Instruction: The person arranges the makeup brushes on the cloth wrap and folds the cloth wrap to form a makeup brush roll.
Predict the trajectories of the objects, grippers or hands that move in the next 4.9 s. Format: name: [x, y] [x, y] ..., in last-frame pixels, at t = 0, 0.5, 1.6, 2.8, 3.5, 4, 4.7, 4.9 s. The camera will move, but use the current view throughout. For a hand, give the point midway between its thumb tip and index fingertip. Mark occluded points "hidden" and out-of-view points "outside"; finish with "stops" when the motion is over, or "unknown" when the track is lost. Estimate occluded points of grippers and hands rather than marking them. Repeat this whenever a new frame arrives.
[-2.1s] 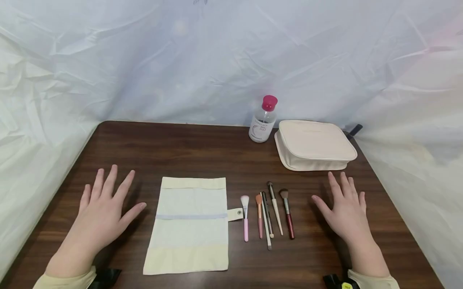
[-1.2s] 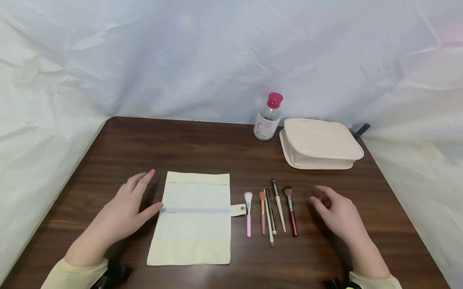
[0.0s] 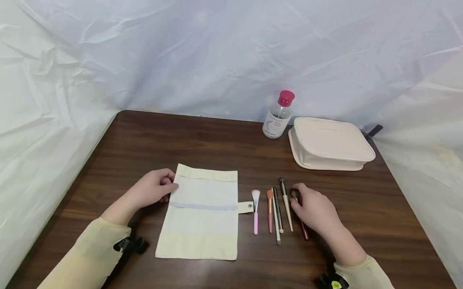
dark red handled powder brush: [300, 218] [282, 205] [187, 178] [179, 214] stops
right hand: [296, 195] [281, 181] [189, 160] [183, 195] [183, 200] [195, 192] [253, 172] [271, 168]

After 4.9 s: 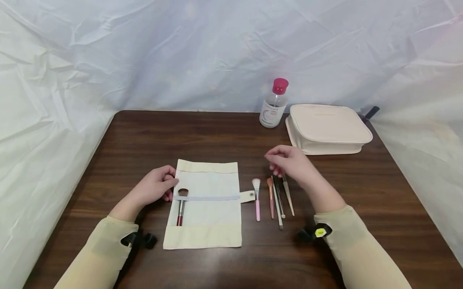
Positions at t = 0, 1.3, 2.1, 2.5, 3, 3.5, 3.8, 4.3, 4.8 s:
cream handled brush with dark bristles: [287, 191] [292, 188] [266, 173] [222, 175] [216, 171] [215, 174] [214, 180] [209, 195] [207, 203]
right hand: [269, 157] [287, 174] [266, 156] [226, 157] [220, 155] [219, 159] [216, 160] [211, 172] [214, 177]

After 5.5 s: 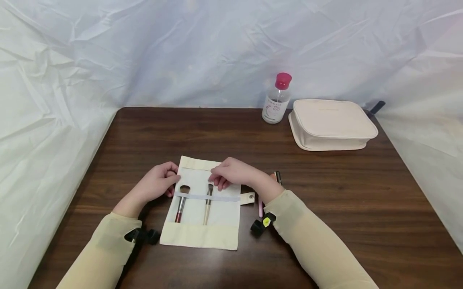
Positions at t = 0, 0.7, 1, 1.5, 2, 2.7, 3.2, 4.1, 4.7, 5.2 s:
black handled brush with small white tip: [279, 178] [279, 178] [279, 178] [279, 192] [285, 190] [293, 184] [298, 182] [304, 179] [290, 177] [245, 170]
right hand: [210, 177] [244, 161] [274, 168] [286, 196] [292, 196] [303, 190] [306, 188] [314, 180] [298, 165] [247, 149]

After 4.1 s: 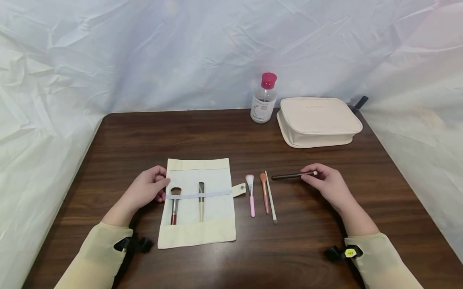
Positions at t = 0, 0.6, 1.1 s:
black handled brush with small white tip: [293, 176] [278, 173] [234, 170]
right hand: [304, 176] [287, 162] [237, 149]

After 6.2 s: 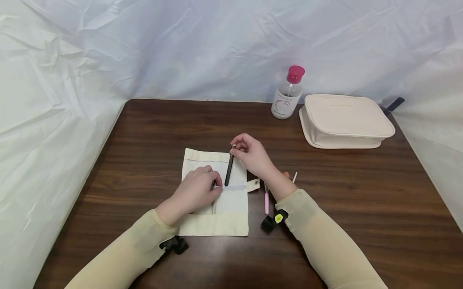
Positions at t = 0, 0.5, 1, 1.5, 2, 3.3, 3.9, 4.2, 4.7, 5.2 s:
black handled brush with small white tip: [230, 166] [230, 166] [230, 166] [226, 177] [225, 185] [226, 202] stops
coral handled brush with orange bristles: [286, 175] [286, 175] [286, 175] [286, 175] [286, 175] [286, 175] [286, 175] [286, 175] [286, 175] [282, 194]
thin white handled makeup brush: [295, 177] [295, 177] [295, 177] [295, 177] [295, 177] [295, 177] [295, 177] [295, 177] [295, 177] [287, 199]
left hand: [219, 189] [218, 188] [221, 189] [221, 190] [220, 190] [221, 189] [209, 173] [189, 165] [183, 165] [186, 170]
right hand: [233, 147] [233, 147] [232, 147] [226, 157] [224, 166] [228, 182] [236, 169] [261, 167] [291, 189] [286, 189]

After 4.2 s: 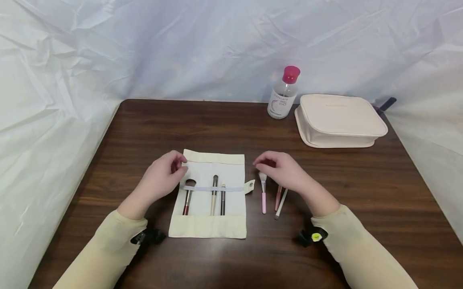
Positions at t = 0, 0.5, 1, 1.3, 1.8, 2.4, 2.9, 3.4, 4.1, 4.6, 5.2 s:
coral handled brush with orange bristles: [279, 194] [279, 194] [280, 193] [281, 192] [284, 187] [281, 175] [238, 168] [224, 162] [231, 173] [229, 186] [228, 200]
thin white handled makeup brush: [283, 198] [283, 198] [285, 198] [290, 200] [296, 203] [269, 204] stops
right hand: [258, 166] [287, 188] [283, 188] [279, 185] [279, 176] [278, 163] [237, 155] [226, 148] [232, 161] [232, 173] [232, 186]

